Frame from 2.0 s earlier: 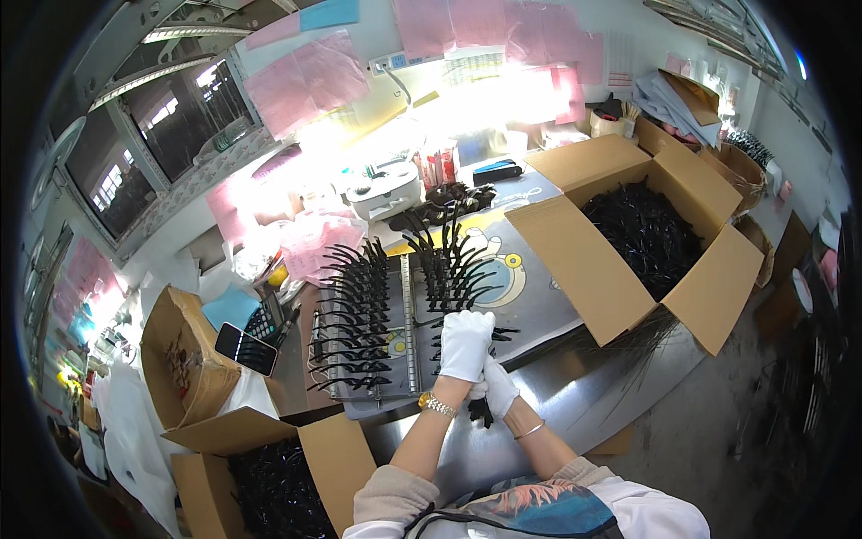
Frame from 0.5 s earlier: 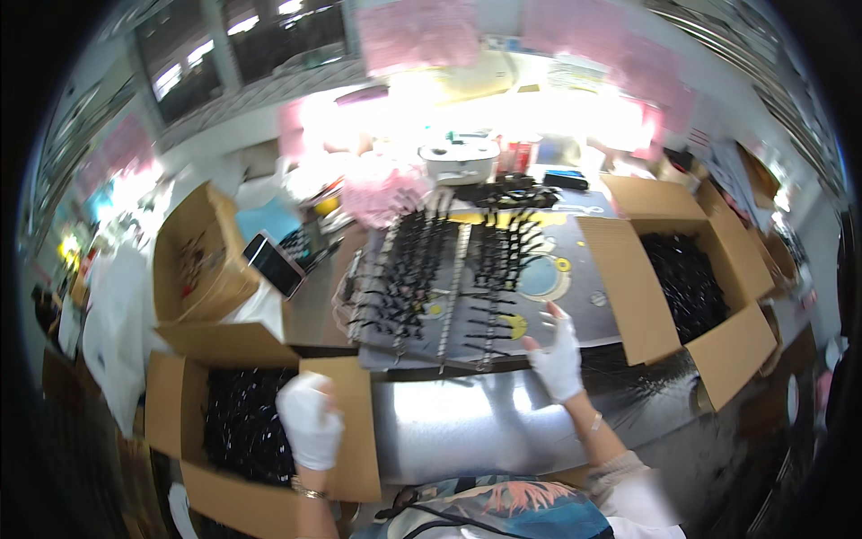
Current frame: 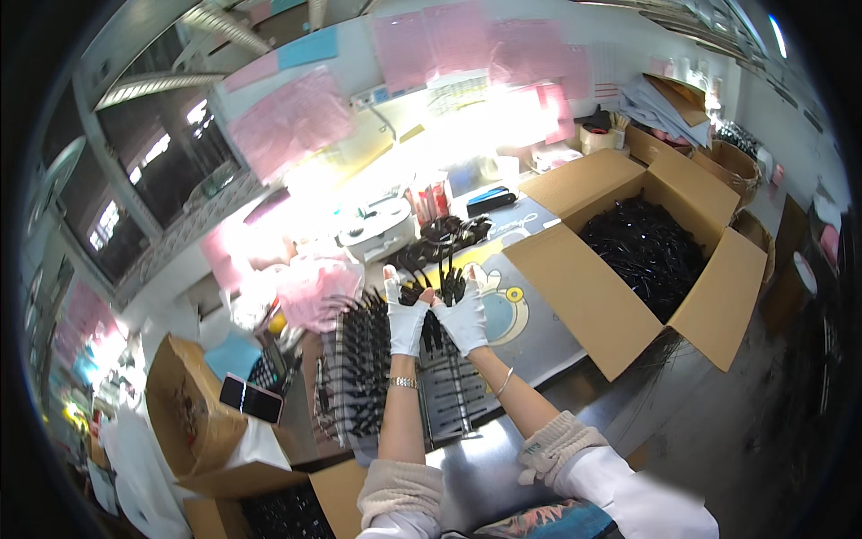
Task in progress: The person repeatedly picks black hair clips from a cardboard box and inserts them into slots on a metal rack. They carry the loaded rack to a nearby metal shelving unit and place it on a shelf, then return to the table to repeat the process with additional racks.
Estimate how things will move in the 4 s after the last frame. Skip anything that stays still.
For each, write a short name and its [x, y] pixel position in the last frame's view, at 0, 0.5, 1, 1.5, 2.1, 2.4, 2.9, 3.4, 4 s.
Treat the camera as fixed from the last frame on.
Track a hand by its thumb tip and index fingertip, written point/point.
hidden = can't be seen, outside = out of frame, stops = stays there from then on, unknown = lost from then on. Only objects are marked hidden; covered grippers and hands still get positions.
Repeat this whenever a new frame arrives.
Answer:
metal rack with slotted bars: [415, 371] [415, 371] [415, 371] [415, 371] [415, 371] [415, 371] [415, 371] [401, 380] [436, 341]
bunch of black plastic clips: [453, 286] [469, 292] [487, 325] [484, 386] [473, 391] [485, 387] [616, 196] hidden hidden
bunch of black plastic clips: [412, 292] [410, 299] [401, 299] [442, 286] [433, 295] [377, 305] [408, 449] hidden hidden
left hand: [432, 290]/[387, 269] [429, 282]/[423, 291] [417, 283]/[417, 289] [447, 284]/[444, 278] [437, 294]/[434, 287] [382, 288]/[391, 295] [422, 443]/[423, 454] outside/[277, 531] [438, 415]/[365, 399]
right hand: [430, 301]/[476, 268] [458, 273]/[463, 276] [500, 289]/[503, 297] [465, 347]/[453, 353] [454, 359]/[448, 359] [468, 350]/[458, 355] [596, 182]/[601, 191] [434, 439]/[424, 426] [477, 409]/[474, 407]

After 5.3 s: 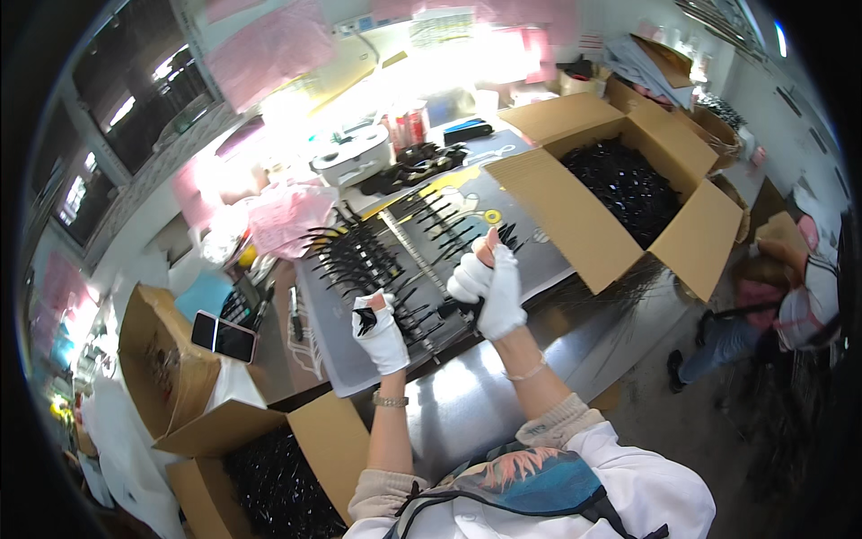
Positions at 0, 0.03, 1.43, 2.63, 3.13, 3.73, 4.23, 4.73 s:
bunch of black plastic clips: hidden hidden [372, 243] [351, 218] [449, 293] [621, 129] hidden hidden
bunch of black plastic clips: hidden hidden [345, 259] [333, 260] [383, 222] [390, 213] [296, 280] [262, 454]
left hand: [378, 292]/[384, 305] [384, 287]/[388, 303] [336, 380]/[291, 354] [344, 239]/[347, 247] [389, 215]/[382, 224] [388, 217]/[384, 217] [274, 270]/[298, 281] [275, 440]/[258, 446]
right hand: [485, 235]/[482, 265] [504, 229]/[501, 267] [395, 284]/[417, 242] [347, 219]/[352, 210] [428, 251]/[447, 274] [597, 136]/[610, 138] [549, 273]/[549, 263] [472, 350]/[459, 330]

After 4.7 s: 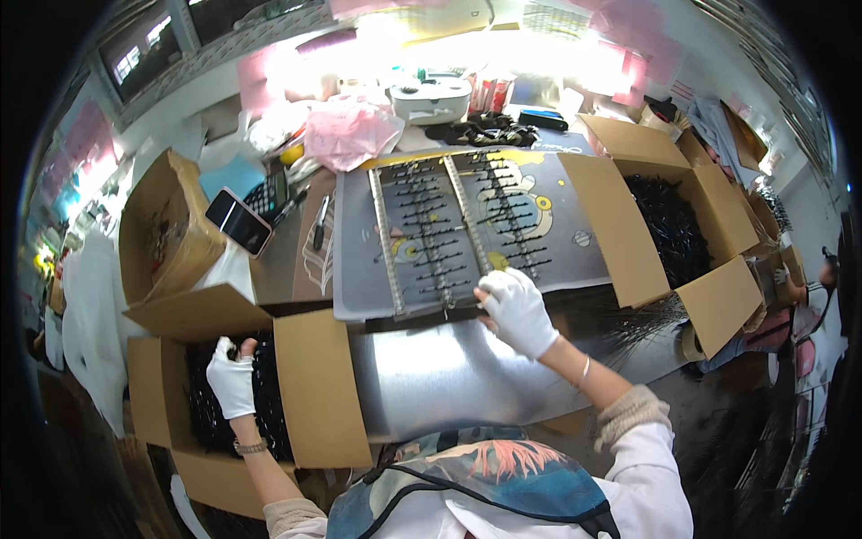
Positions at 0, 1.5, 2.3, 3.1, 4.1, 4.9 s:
metal rack with slotted bars: [455, 232] [433, 439] [504, 420] outside [168, 517] [222, 483]
thin metal wire: hidden hidden hidden [244, 501] [296, 451] [575, 316]
left hand: [254, 341]/[233, 342] [460, 529]/[453, 538] [521, 455]/[518, 450] outside [180, 534]/outside [225, 537]/outside
right hand: [484, 319]/[480, 294] [617, 426]/[576, 428] [522, 441]/[535, 428] [276, 488]/[281, 484] [349, 417]/[341, 421] [610, 305]/[595, 304]

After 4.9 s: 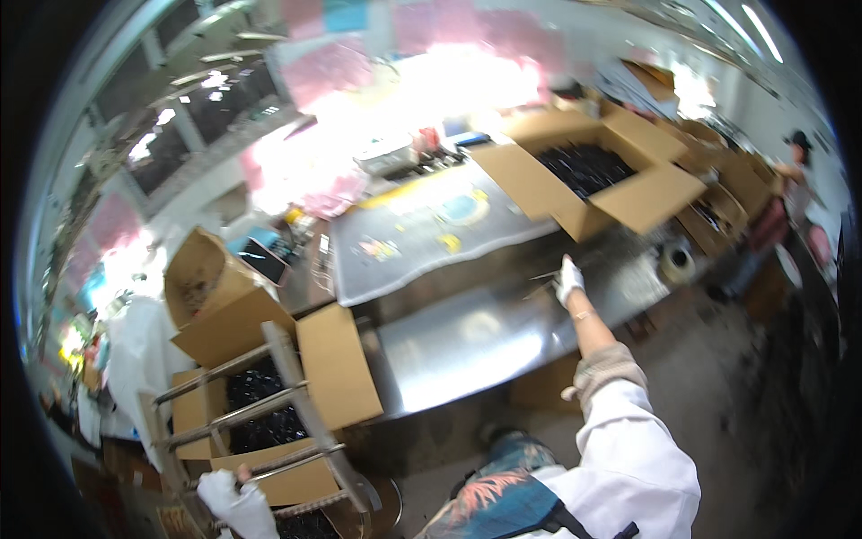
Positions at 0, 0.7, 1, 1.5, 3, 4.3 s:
metal rack with slotted bars: [249, 424] [412, 165] outside outside hidden hidden
metal rack with slotted bars: hidden hidden hidden hidden outside [388, 201]
left hand: [241, 469]/[238, 491] [370, 199]/[369, 196] [345, 257]/[361, 263] [337, 387]/[348, 388] outside [482, 366]/[472, 360]
right hand: [567, 254]/[560, 263] [494, 105]/[466, 67] outside outside [544, 495]/[535, 488] [400, 226]/[385, 203]

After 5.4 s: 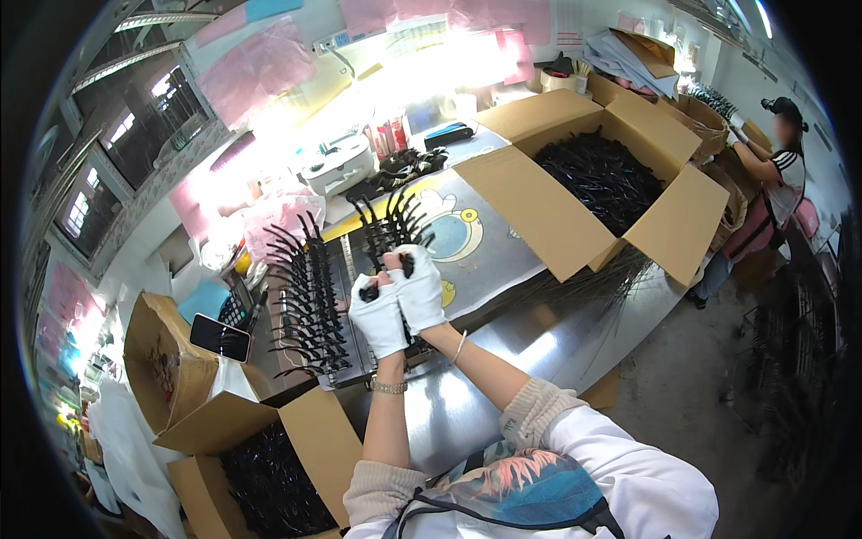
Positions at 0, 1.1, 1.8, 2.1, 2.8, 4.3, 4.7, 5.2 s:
bunch of black plastic clips: [405, 265] [514, 240] hidden hidden hidden hidden hidden hidden
bunch of black plastic clips: [369, 292] [346, 303] [381, 305] hidden hidden hidden hidden hidden
bunch of black plastic clips: hidden hidden hidden [394, 240] [394, 240] [411, 258] [513, 114] hidden
bunch of black plastic clips: hidden hidden hidden [363, 249] [363, 249] [343, 230] [340, 230] [346, 227]
left hand: [385, 273]/[383, 286] [360, 279]/[369, 294] [397, 279]/[397, 289] [438, 287]/[439, 287] [303, 439]/[278, 431] [360, 220]/[356, 226] stops
right hand: [388, 260]/[399, 255] [505, 239]/[512, 228] [438, 310]/[412, 326] [420, 328]/[414, 322] [446, 293]/[452, 263] [425, 207]/[430, 221] [505, 128]/[524, 116] [412, 283]/[409, 297]

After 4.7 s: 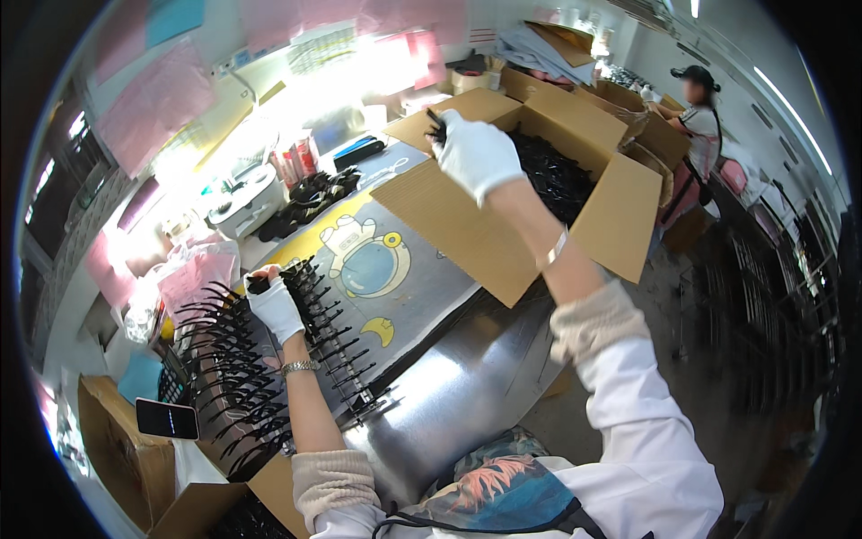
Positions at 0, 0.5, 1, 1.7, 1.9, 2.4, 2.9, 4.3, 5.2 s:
bunch of black plastic clips: [259, 283] [265, 278] [272, 270] [269, 538] hidden hidden hidden hidden hidden
bunch of black plastic clips: hidden hidden hidden [303, 373] [303, 373] [275, 328] [295, 322] [295, 451] hidden
bunch of black plastic clips: hidden hidden hidden [280, 397] [280, 397] [254, 377] [255, 373] [253, 360] [223, 379]
left hand: [273, 267]/[269, 271] [277, 262]/[274, 269] [272, 271]/[270, 265] [268, 522]/[270, 525] outside [264, 358]/[241, 352] [262, 351]/[259, 360] [280, 354]/[270, 342] [226, 370]/[241, 376]
right hand: [429, 146]/[448, 129] [346, 328]/[345, 340] [323, 337]/[321, 356] [365, 285]/[370, 270] [351, 376]/[341, 340] [255, 345]/[254, 324] [275, 331]/[287, 331] [305, 450]/[307, 438] [420, 419]/[427, 407]

